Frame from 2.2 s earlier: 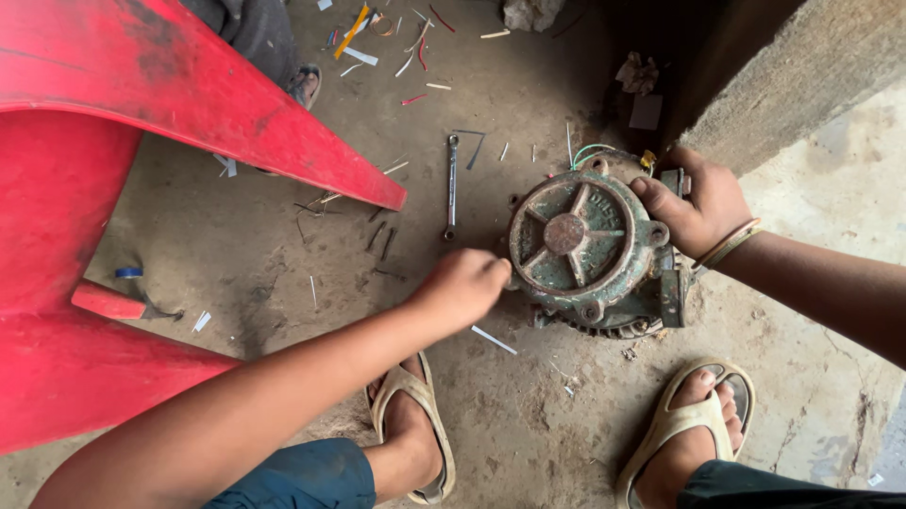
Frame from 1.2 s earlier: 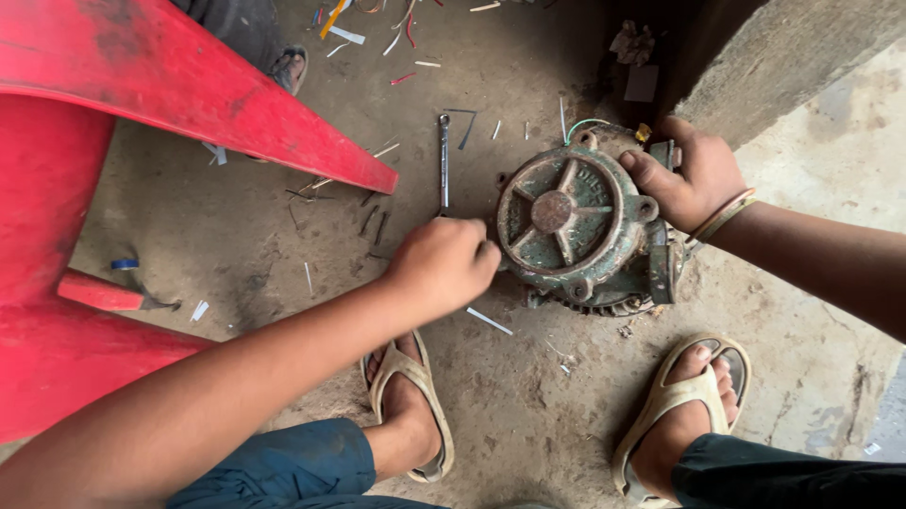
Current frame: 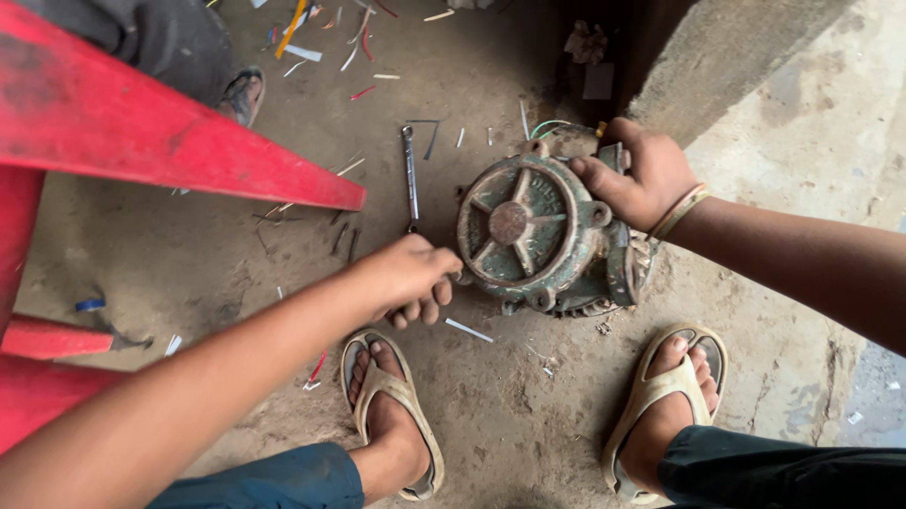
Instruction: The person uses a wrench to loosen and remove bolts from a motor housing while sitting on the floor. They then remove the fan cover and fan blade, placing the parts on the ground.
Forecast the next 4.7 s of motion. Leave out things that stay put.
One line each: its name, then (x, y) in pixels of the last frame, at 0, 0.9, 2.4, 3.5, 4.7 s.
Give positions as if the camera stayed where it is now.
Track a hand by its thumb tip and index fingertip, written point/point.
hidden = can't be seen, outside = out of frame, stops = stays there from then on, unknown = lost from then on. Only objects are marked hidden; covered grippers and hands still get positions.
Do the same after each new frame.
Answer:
left hand: (460, 262)/(438, 283) (459, 265)/(442, 275) (457, 280)/(445, 268) (459, 251)/(440, 256) (415, 204)/(394, 197)
right hand: (575, 166)/(602, 145) (574, 167)/(603, 147) (575, 165)/(597, 132) (582, 147)/(616, 111) (590, 125)/(621, 108)

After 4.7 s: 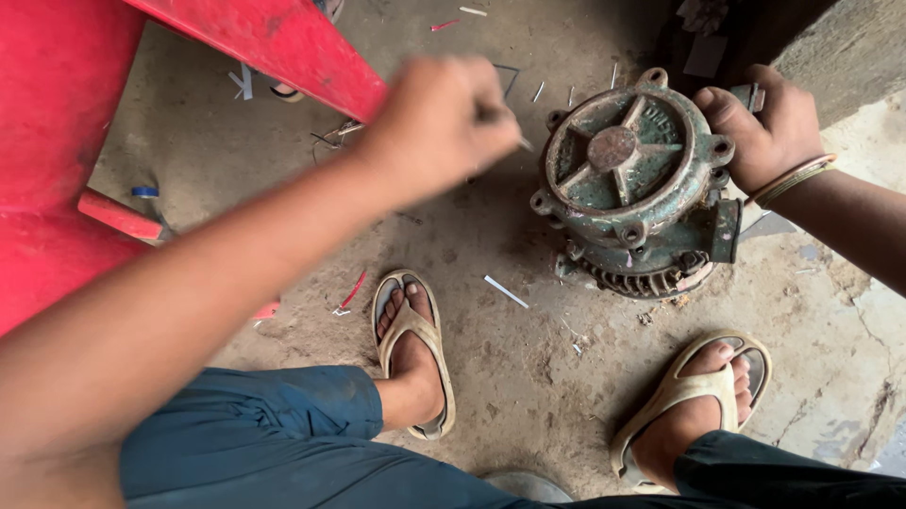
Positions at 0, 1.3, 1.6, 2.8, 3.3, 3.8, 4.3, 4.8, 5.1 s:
round ribbed metal cover: (619, 153) (605, 149) (600, 147) (595, 91) (544, 95) (438, 230) (523, 179) (520, 170) (519, 162)
small rusty bolt: (518, 137) (391, 230) stops
left hand: (506, 145)/(484, 133) (534, 106)/(570, 103) (531, 113)/(567, 106) (542, 80)/(541, 73) (481, 86)/(513, 67) (456, 221)/(480, 229) (511, 173)/(539, 195) (514, 190)/(521, 201) (520, 161)/(534, 164)
right hand: (706, 99)/(739, 89) (700, 111)/(745, 195) (646, 141)/(702, 185) (697, 47)/(709, 82) (707, 72)/(703, 99) (712, 94)/(697, 87) (708, 101)/(705, 106) (703, 103)/(712, 111) (718, 93)/(706, 108)

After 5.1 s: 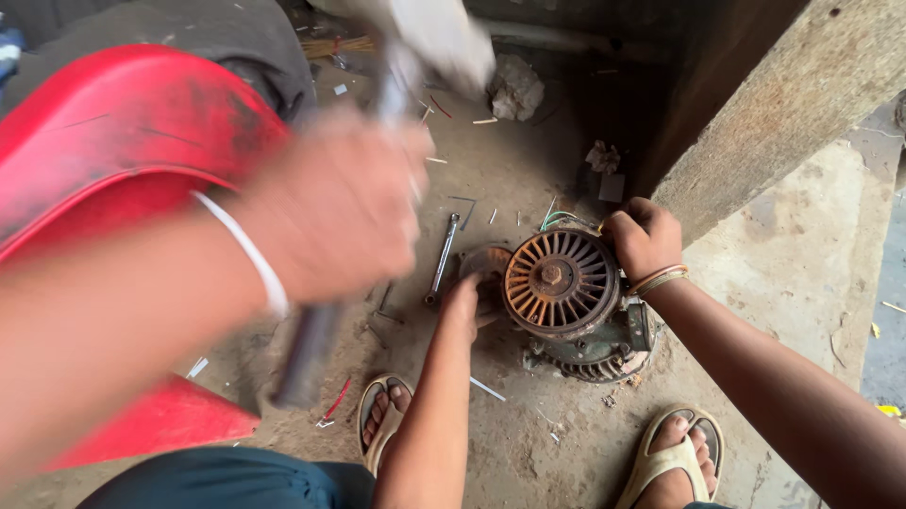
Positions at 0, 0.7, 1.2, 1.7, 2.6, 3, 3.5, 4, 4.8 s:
green metal pump motor: (578, 304) (591, 306) (590, 308) (584, 311) (579, 305) (578, 304) (578, 305) (578, 314) (507, 317)
round ribbed metal cover: (484, 269) hidden hidden hidden (485, 187) stops
left hand: (484, 267)/(496, 269) (530, 338)/(519, 338) (519, 330)/(515, 332) (513, 365)/(513, 363) (499, 379)/(498, 382) (502, 387)/(496, 395) (500, 389)/(493, 385) (461, 300)/(463, 296) (434, 333)/(443, 330)
right hand: (616, 215)/(612, 225) (633, 199)/(624, 204) (625, 205)/(622, 210) (617, 216)/(615, 221) (618, 210)/(619, 216) (619, 207)/(618, 220) (619, 206)/(620, 221) (617, 206)/(617, 211) (443, 216)/(469, 211)

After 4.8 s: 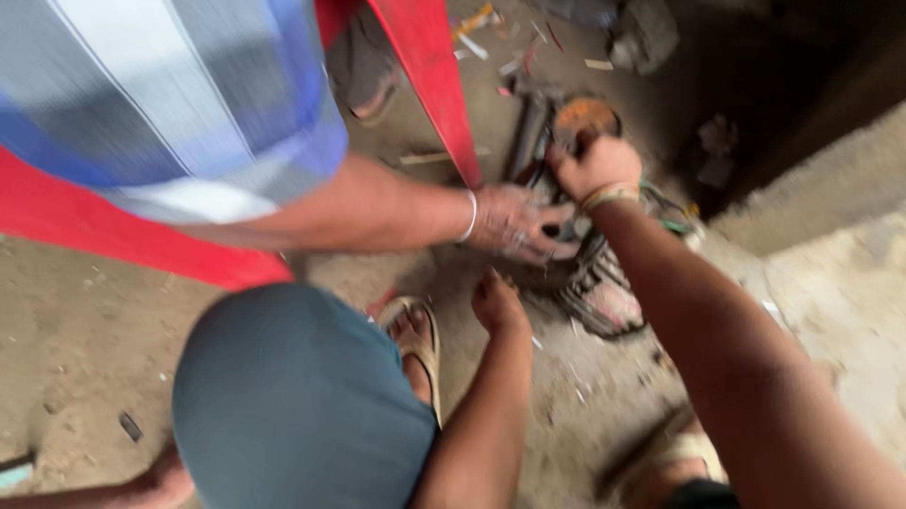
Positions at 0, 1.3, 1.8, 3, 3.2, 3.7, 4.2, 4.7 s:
green metal pump motor: (583, 269) (556, 255) (557, 256) (578, 224) (573, 223) (599, 239) (600, 280) (601, 281)
left hand: (490, 272)/(498, 271) (473, 300)/(477, 305) (461, 203)/(454, 215) outside outside outside (507, 226)/(522, 221) (509, 236)/(516, 226)
right hand: (550, 148)/(574, 151) (650, 223)/(649, 250) (656, 247)/(623, 289) unknown

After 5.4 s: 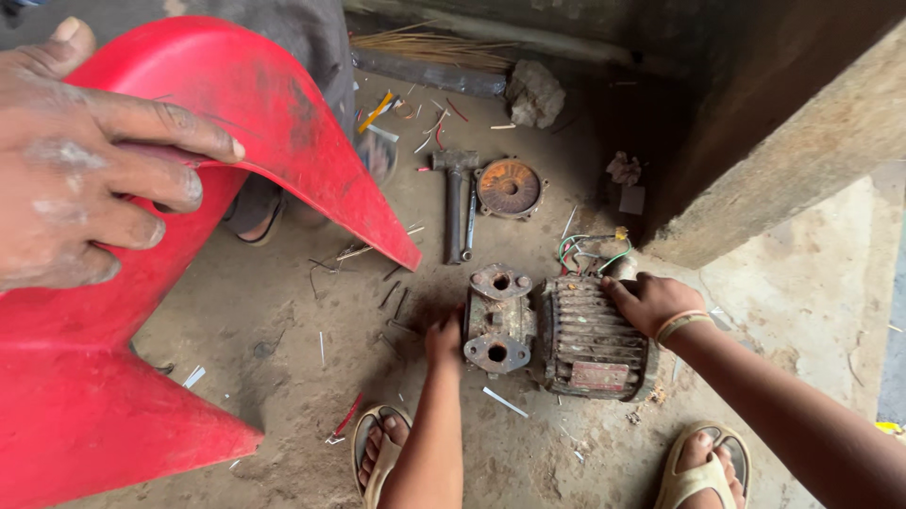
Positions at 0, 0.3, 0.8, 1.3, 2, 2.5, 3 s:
left hand: (459, 308)/(463, 313) (431, 318)/(426, 318) (440, 303)/(439, 310) (462, 251)/(461, 244) (475, 270)/(486, 262) (483, 337)/(486, 319) outside/(535, 442)
right hand: (608, 281)/(644, 295) (695, 268)/(719, 248) (778, 336)/(784, 304) (755, 335)/(755, 309) (729, 322)/(728, 294) (603, 265)/(600, 237) unknown

